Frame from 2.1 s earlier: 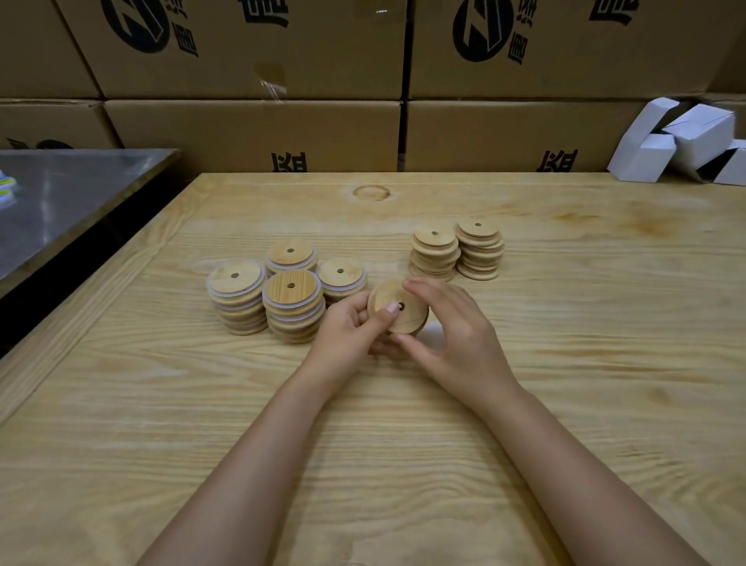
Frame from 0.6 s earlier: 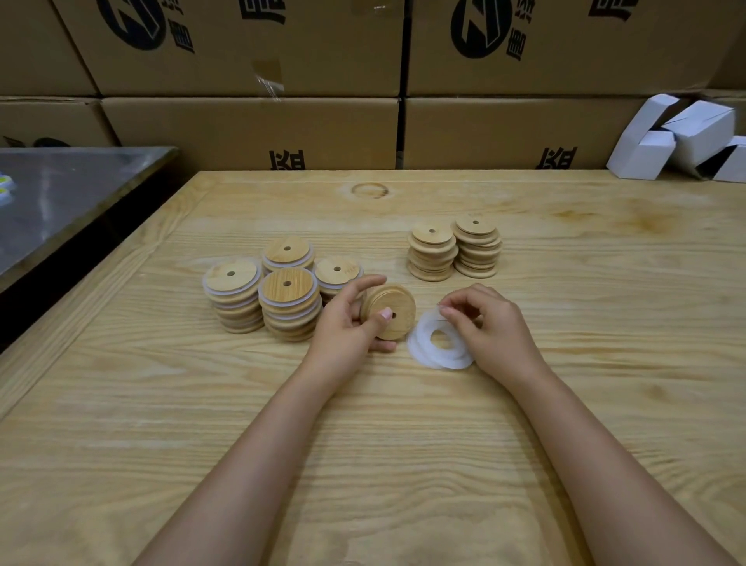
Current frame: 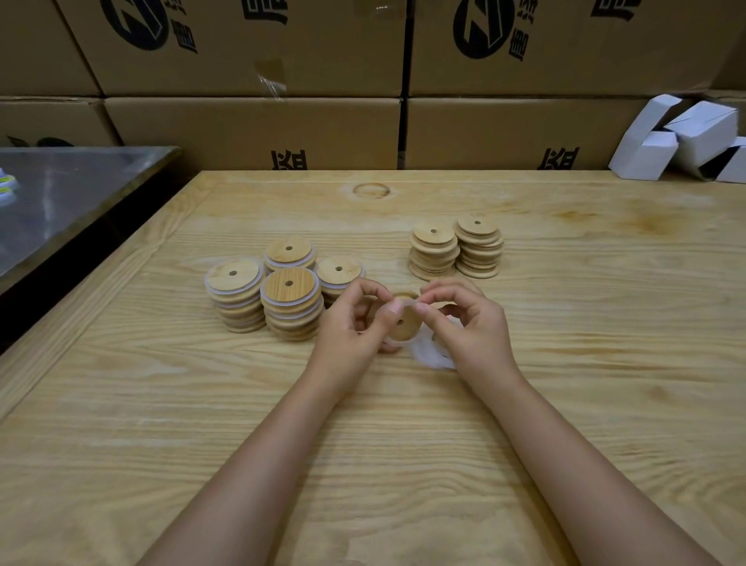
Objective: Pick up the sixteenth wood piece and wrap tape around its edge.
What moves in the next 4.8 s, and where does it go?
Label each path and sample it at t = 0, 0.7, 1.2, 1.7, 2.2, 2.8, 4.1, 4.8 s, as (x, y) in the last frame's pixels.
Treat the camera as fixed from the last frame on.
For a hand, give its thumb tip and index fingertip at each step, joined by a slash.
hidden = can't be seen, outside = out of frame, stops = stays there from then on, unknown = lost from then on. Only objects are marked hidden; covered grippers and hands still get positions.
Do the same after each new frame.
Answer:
round wooden lid with hole: (400, 319) (403, 324) (400, 321) (400, 318) (391, 310) (395, 302) (394, 309) (388, 311)
translucent white ring: (417, 326) (404, 327) (401, 324) (401, 320) (392, 313) (396, 304) (395, 312) (390, 314)
left hand: (399, 304)/(391, 302) (391, 306)/(387, 308) (381, 303)/(380, 307) (387, 310)/(395, 285) (373, 309)/(381, 290) (378, 305)/(380, 287) (387, 305)/(386, 295) (390, 307)/(389, 290)

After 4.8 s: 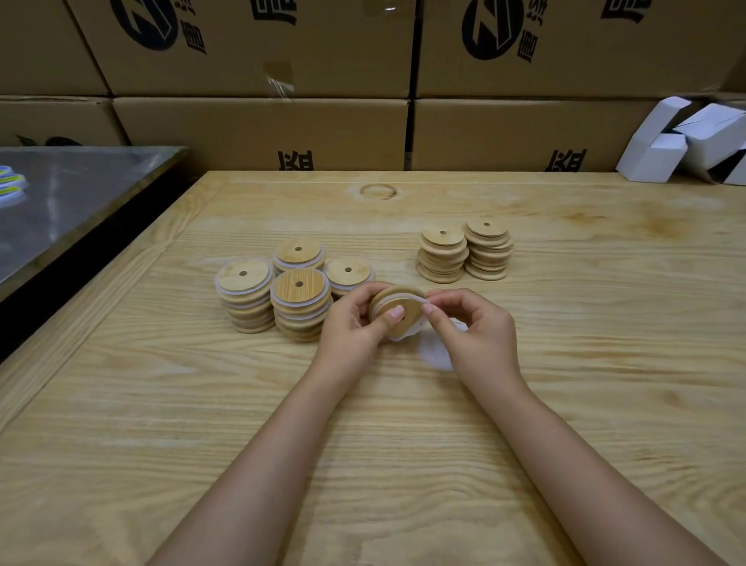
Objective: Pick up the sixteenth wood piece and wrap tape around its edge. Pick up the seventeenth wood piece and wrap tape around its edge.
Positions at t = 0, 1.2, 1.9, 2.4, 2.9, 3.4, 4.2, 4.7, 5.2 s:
round wooden lid with hole: (399, 313) (406, 308) (406, 304) (403, 303) (406, 306) (406, 319) (407, 311) (414, 278) (349, 263)
translucent white ring: (401, 316) (407, 311) (408, 305) (404, 305) (406, 308) (406, 322) (407, 313) (414, 281) (349, 266)
left hand: (400, 309)/(400, 292) (398, 309)/(398, 289) (400, 309)/(393, 293) (391, 304)/(388, 288) (395, 298)/(399, 278) (392, 307)/(412, 304) (392, 301)/(403, 285) (374, 280)/(405, 286) (402, 321)/(418, 335)
right hand: (424, 307)/(424, 305) (433, 302)/(433, 301) (432, 303)/(433, 295) (432, 299)/(435, 297) (435, 296)/(430, 283) (446, 297)/(439, 298) (398, 337)/(419, 279) (391, 293)/(407, 265) (327, 273)/(368, 273)

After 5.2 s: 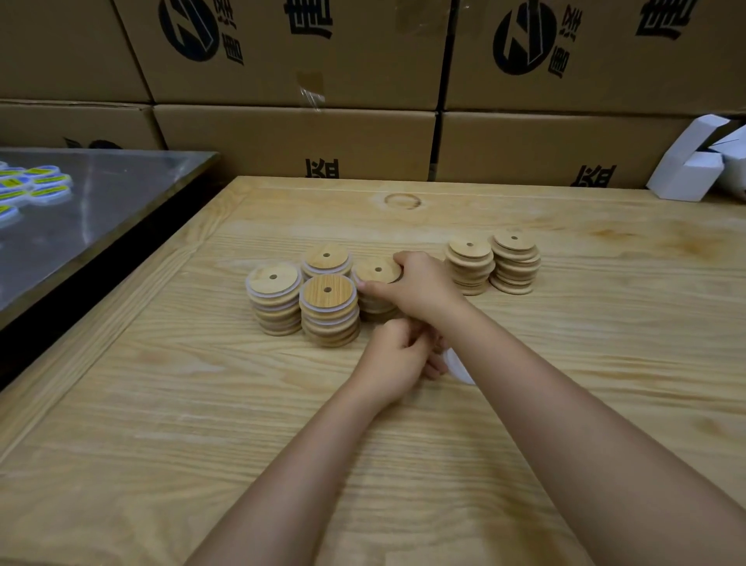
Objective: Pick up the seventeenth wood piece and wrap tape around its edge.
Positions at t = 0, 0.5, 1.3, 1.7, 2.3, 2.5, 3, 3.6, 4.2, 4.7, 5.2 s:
round wooden lid with hole: (470, 246) (469, 257) (467, 276) (433, 314) (434, 317) (434, 318) (433, 318) (453, 332) (451, 337) (449, 338) (446, 333)
translucent white ring: (463, 365) (463, 365) (463, 365) (471, 363) (481, 360) (481, 360) (480, 359) (456, 338) (452, 341) (451, 342) (447, 336)
left hand: (428, 332)/(444, 347) (434, 330)/(451, 334) (422, 304)/(437, 301) (418, 308)/(434, 314) (417, 308)/(426, 298) (419, 308)/(428, 298) (419, 308)/(427, 299) (435, 325)/(444, 320) (434, 322)/(428, 325) (429, 321)/(426, 324) (428, 322)/(444, 294)
right hand: (355, 281)/(396, 282) (426, 243)/(447, 215) (476, 296)/(473, 277) (433, 340)/(430, 330) (487, 344)/(479, 330) (490, 344)/(484, 325) (486, 336)/(481, 330) (467, 324)/(471, 324) stops

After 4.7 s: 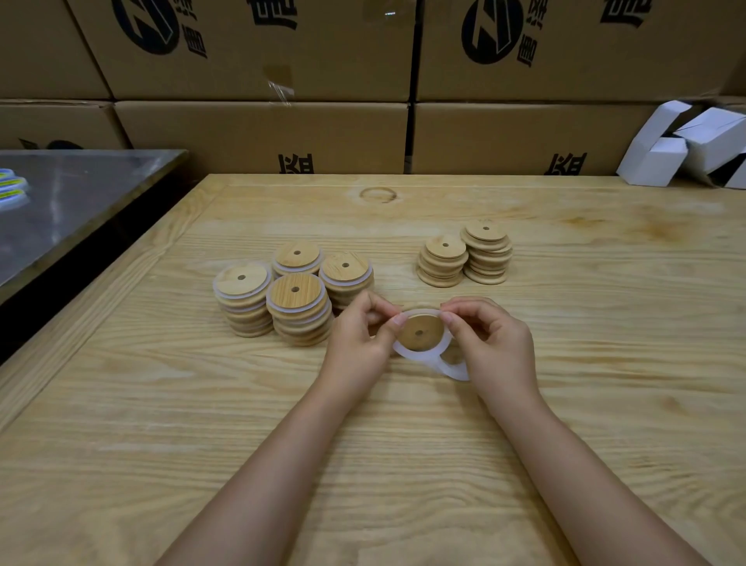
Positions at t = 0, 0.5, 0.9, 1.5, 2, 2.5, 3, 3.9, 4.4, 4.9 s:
round wooden lid with hole: (420, 330) (417, 326) (411, 322) (412, 309) (419, 325) (409, 319) (423, 320) (418, 314) stops
translucent white ring: (421, 335) (417, 329) (411, 325) (412, 311) (421, 328) (411, 323) (426, 323) (421, 317) stops
left hand: (401, 315)/(397, 318) (399, 316)/(413, 287) (392, 316)/(402, 299) (390, 307)/(395, 291) (422, 316)/(419, 306) (403, 312)/(408, 299) (419, 319)/(412, 297) (411, 319)/(401, 305) (398, 316)/(394, 299) (405, 310)/(401, 297)

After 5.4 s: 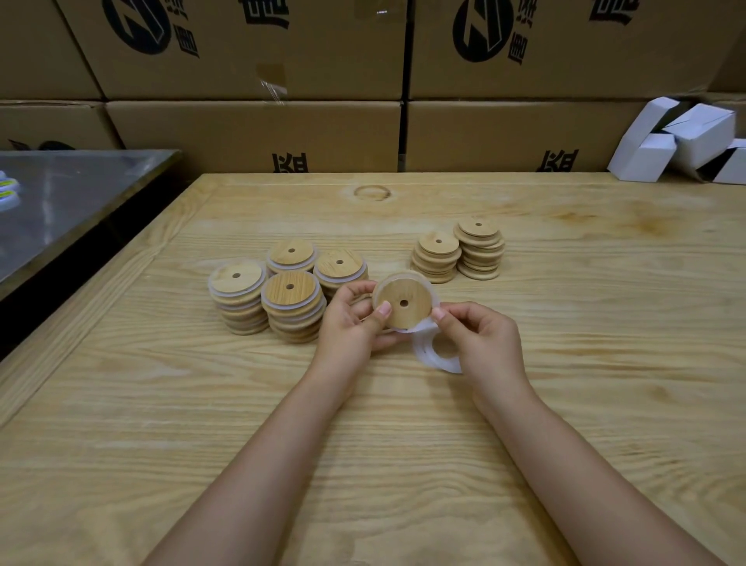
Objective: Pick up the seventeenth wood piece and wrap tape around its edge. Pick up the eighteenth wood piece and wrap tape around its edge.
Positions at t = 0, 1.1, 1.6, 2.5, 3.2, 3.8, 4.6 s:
round wooden lid with hole: (404, 301) (400, 314) (401, 320) (419, 309) (391, 290) stops
translucent white ring: (406, 303) (400, 319) (401, 323) (419, 311) (391, 292) stops
left hand: (389, 304)/(382, 289) (384, 298)/(401, 297) (385, 303)/(403, 303) (385, 292)/(387, 290) (390, 310)/(395, 341) (387, 308)/(397, 337) (385, 309)/(399, 332)
right hand: (433, 310)/(432, 316) (443, 307)/(433, 310) (435, 312)/(431, 319) (394, 324)/(422, 276) (384, 299)/(394, 276) (458, 263)/(444, 248) (460, 276)/(450, 255)

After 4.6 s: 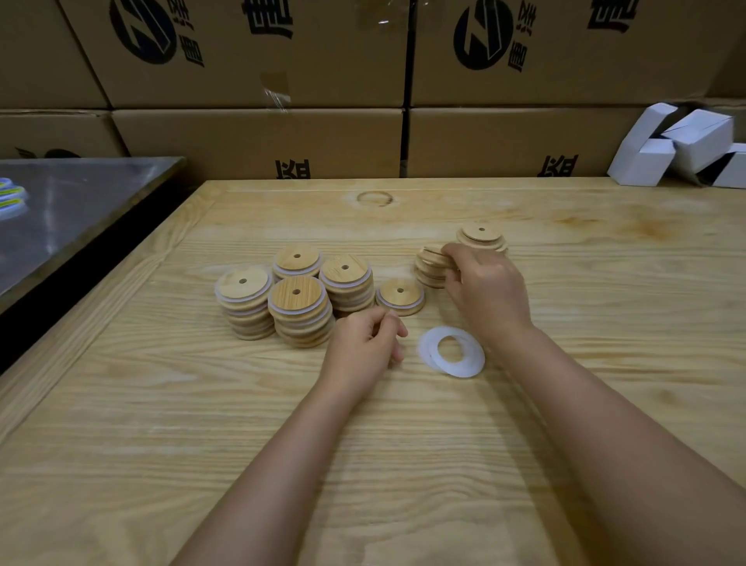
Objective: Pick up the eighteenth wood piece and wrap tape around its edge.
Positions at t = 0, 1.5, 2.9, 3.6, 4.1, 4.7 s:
round wooden lid with hole: (439, 254) (405, 316) (427, 328) (425, 323) (431, 324) (421, 319)
translucent white ring: (455, 351) (455, 352) (431, 330) (428, 326) (433, 327) (423, 323)
left hand: (390, 314)/(404, 337) (394, 313)/(400, 281) (405, 316)/(396, 316) (397, 308)/(393, 321) (407, 321)/(398, 324) (403, 317)/(413, 311)
right hand: (464, 280)/(454, 260) (459, 331)/(458, 328) (448, 312)/(446, 313) (449, 312)/(447, 312) (453, 314)/(452, 315) (441, 312)/(442, 313)

